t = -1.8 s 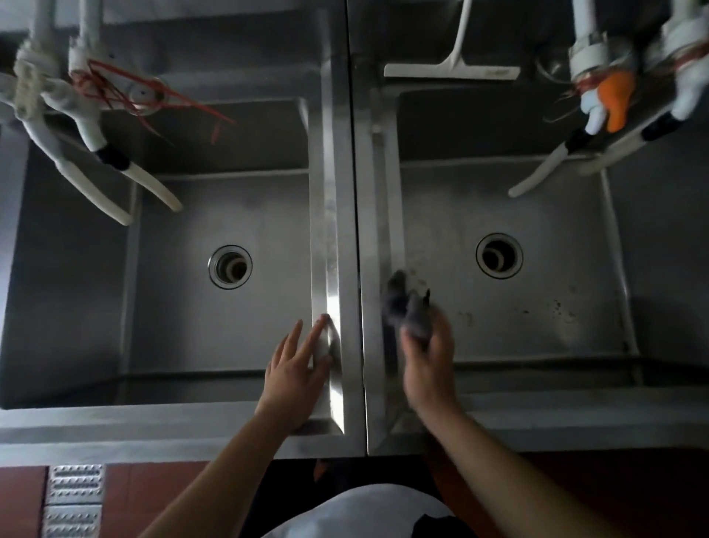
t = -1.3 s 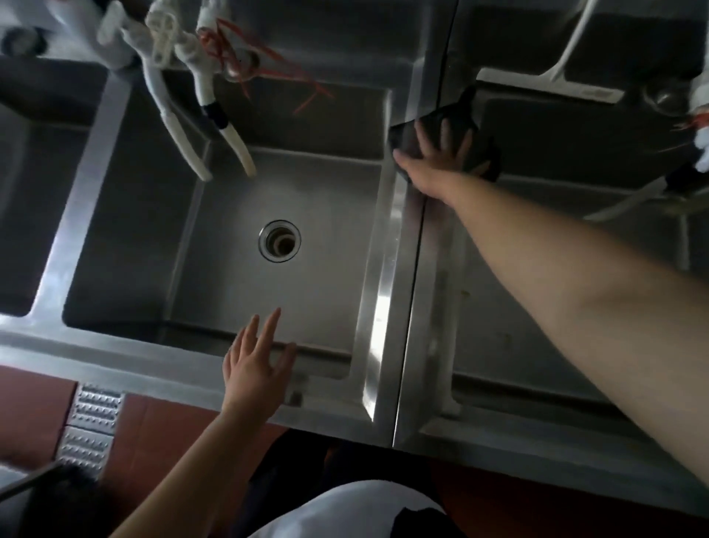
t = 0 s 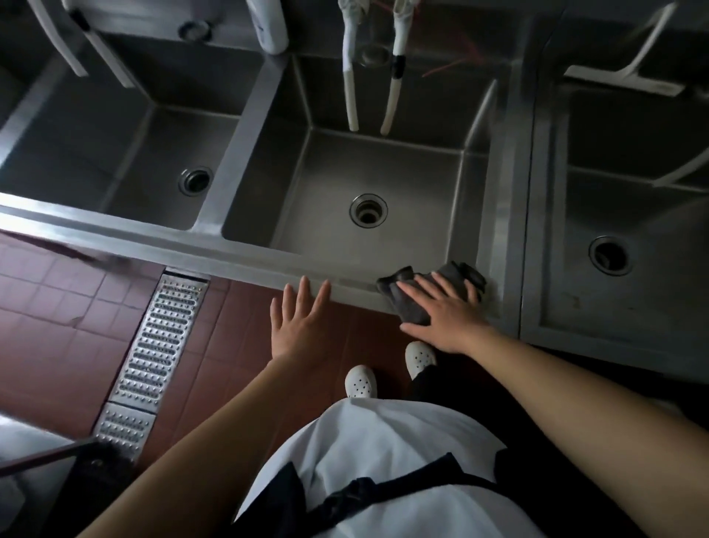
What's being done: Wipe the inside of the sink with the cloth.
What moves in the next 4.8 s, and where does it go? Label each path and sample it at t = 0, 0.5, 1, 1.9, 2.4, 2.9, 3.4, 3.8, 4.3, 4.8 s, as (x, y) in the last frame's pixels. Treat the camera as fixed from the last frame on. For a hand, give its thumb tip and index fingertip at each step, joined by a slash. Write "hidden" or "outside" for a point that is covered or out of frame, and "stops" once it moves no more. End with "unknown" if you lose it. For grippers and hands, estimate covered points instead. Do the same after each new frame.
dark gray cloth: (430, 288) (515, 305) (652, 322) (563, 172) (557, 282) (637, 268) (545, 222) (544, 273) (548, 181) (532, 277)
left hand: (324, 330)/(322, 279) (398, 323)/(402, 274) (545, 293)/(535, 258) (527, 287)/(530, 254) (507, 263)/(500, 237) (548, 206)/(537, 177) (550, 170)/(536, 145) (546, 174)/(531, 150) stops
right hand: (401, 322)/(402, 276) (496, 346)/(496, 296) (628, 325)/(616, 314) (549, 181)/(542, 169) (560, 316)/(539, 296) (639, 260)/(628, 261) (530, 247)/(529, 227) (523, 287)/(528, 274) (521, 183)/(530, 173) (532, 304)/(516, 284)

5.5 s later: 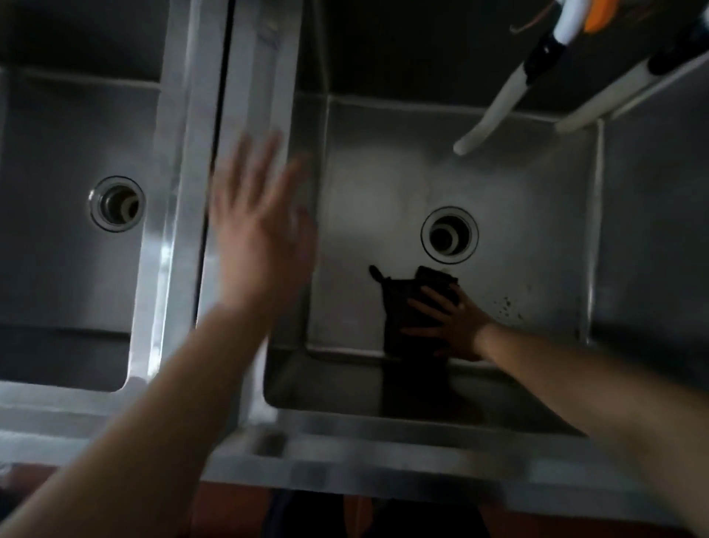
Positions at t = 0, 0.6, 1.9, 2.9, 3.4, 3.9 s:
dark gray cloth: (418, 313) (347, 280) (413, 133) (504, 148) (519, 251) (562, 132)
left hand: (304, 210)/(307, 162) (332, 292)/(324, 260) (447, 138)/(423, 122) (522, 161)/(506, 134) (517, 270)/(530, 246) (585, 145)/(566, 124)

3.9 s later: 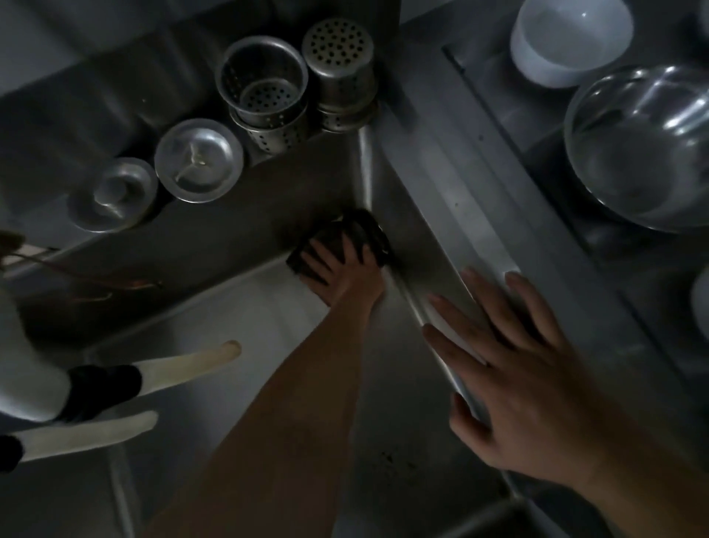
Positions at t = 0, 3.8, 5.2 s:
dark gray cloth: (338, 246) (336, 512) outside
left hand: (363, 248)/(340, 235) (391, 537)/(336, 488) (355, 535)/(371, 519)
right hand: (448, 397)/(432, 329) outside outside

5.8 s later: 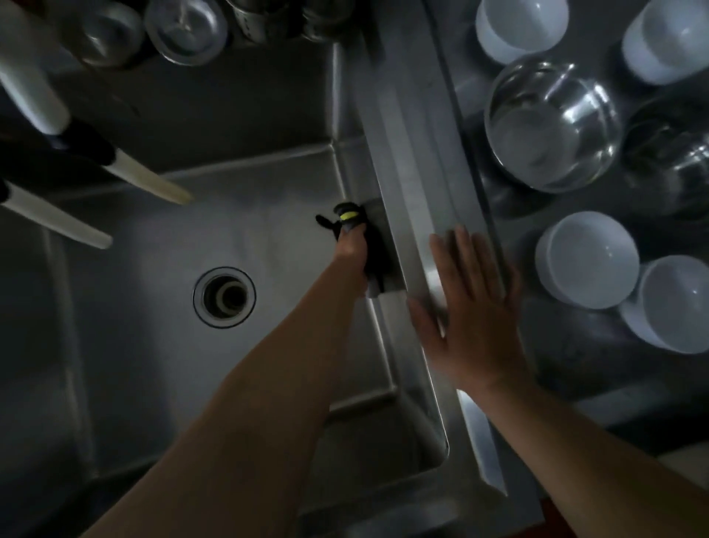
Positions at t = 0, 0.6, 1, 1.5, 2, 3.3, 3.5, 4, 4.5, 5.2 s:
dark gray cloth: (363, 244) (375, 260) (346, 185) (339, 152) (401, 340) (410, 386) (413, 393) (328, 436) outside (526, 461)
left hand: (366, 225)/(372, 227) (370, 240)/(384, 234) (346, 163)/(354, 174) (340, 123)/(348, 136) (400, 320)/(413, 321) (411, 364)/(413, 367) (409, 379)/(418, 375) (329, 426)/(344, 404) outside outside/(234, 519)
right hand: (416, 294)/(439, 237) (415, 292)/(437, 238) (415, 292)/(439, 236) (414, 296)/(436, 239) (435, 288)/(438, 244) (457, 416)/(478, 364) (463, 418)/(479, 366) (450, 441)/(476, 383) outside (456, 500)/(478, 475)

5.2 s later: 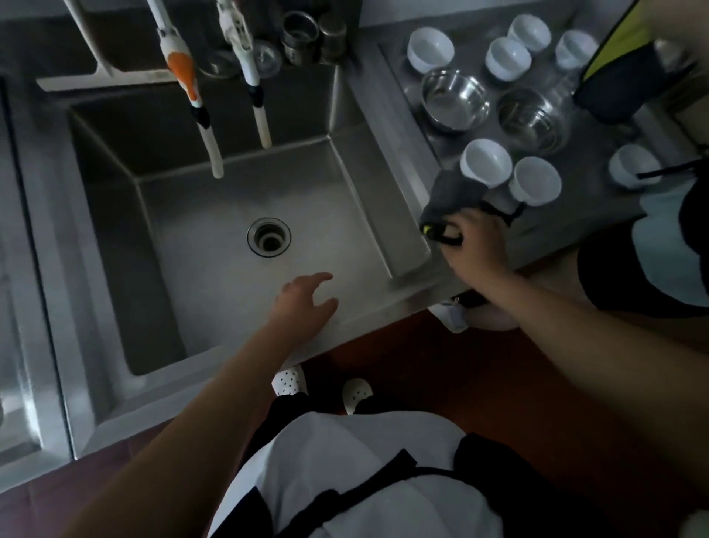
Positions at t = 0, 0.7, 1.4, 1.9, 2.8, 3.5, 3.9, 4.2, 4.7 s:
dark gray cloth: (460, 205) (392, 133) (429, 208) (367, 312) (362, 304) (155, 376) (294, 326) (361, 293) (376, 206)
left hand: (336, 299)/(332, 274) (343, 292)/(333, 289) (249, 356)/(224, 348) (223, 417)/(201, 377) (226, 394)/(181, 387) (234, 481)/(179, 464) (273, 361)/(259, 343) (351, 308)/(335, 289) (342, 226)/(323, 193)
right hand: (436, 240)/(444, 228) (371, 175)/(382, 133) (418, 245)/(412, 209) (334, 351)/(341, 302) (371, 332)/(349, 303) (175, 419)/(128, 407) (328, 345)/(290, 331) (386, 324)/(344, 285) (383, 214)/(362, 185)

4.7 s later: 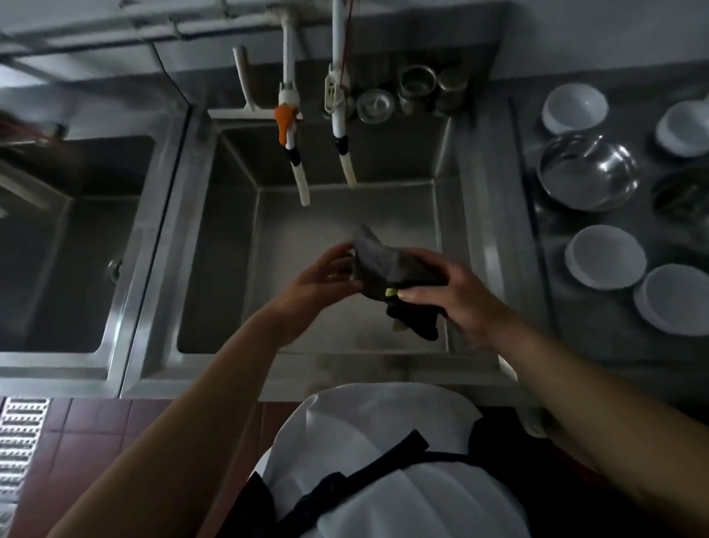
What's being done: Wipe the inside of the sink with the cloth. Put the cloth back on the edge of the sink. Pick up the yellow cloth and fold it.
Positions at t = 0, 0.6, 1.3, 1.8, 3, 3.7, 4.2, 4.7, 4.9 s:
dark gray cloth: (397, 283) (331, 328) (457, 364) (437, 377) hidden hidden hidden hidden hidden
left hand: (358, 291)/(358, 251) (327, 331)/(330, 300) (404, 397)/(426, 369) (396, 387)/(400, 330) outside outside outside outside outside
right hand: (399, 294)/(390, 256) (347, 353)/(354, 336) (468, 413)/(466, 379) (436, 382)/(439, 344) outside outside outside outside outside

